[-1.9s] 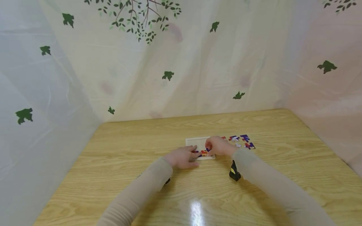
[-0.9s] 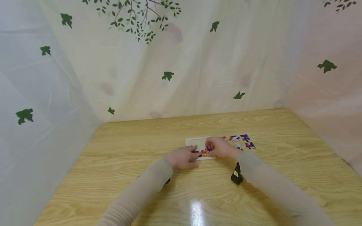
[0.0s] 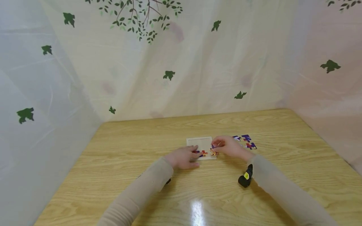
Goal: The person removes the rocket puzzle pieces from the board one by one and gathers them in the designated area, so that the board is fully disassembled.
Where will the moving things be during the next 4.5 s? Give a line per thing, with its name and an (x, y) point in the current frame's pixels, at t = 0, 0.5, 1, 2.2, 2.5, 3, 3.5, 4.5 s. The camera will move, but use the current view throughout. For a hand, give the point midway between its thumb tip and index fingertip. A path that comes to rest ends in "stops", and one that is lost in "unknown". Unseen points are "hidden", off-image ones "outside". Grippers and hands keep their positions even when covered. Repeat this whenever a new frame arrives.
purple and orange corner puzzle piece: (214, 151) (221, 153) (238, 153) (258, 155) (257, 154) (257, 154) (257, 155) (257, 159)
right hand: (213, 147) (220, 149) (237, 151) (255, 153) (254, 152) (253, 153) (254, 153) (236, 151)

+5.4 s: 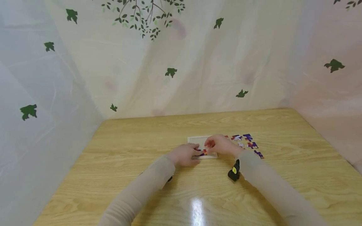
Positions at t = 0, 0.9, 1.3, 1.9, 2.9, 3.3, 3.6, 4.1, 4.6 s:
purple and red edge puzzle piece: (203, 153) (200, 152) (200, 152) (200, 152) (204, 150) (212, 146) (223, 144) (234, 147) (243, 149)
right hand: (206, 150) (204, 151) (204, 151) (204, 151) (205, 148) (213, 144) (224, 143) (235, 146) (242, 149)

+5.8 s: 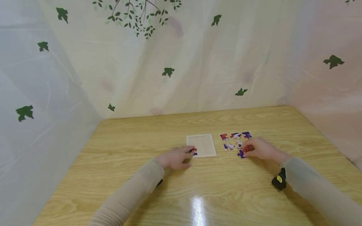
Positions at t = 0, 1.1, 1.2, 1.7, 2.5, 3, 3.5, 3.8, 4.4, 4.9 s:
purple and red edge puzzle piece: (243, 154) (241, 161) stops
right hand: (243, 154) (242, 160) (242, 160) (235, 159) (213, 156) (201, 153) (192, 153) stops

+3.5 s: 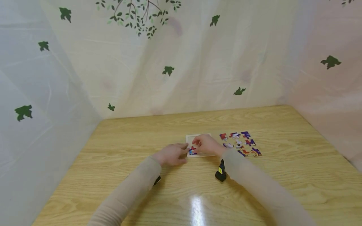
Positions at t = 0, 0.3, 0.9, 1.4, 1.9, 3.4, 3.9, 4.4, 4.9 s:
blue and red corner puzzle piece: (193, 151) (193, 151) (193, 151) (193, 151) (193, 150) (224, 144) (232, 149) stops
right hand: (194, 148) (192, 149) (193, 150) (192, 150) (192, 148) (223, 142) (231, 147) (230, 149) (230, 150)

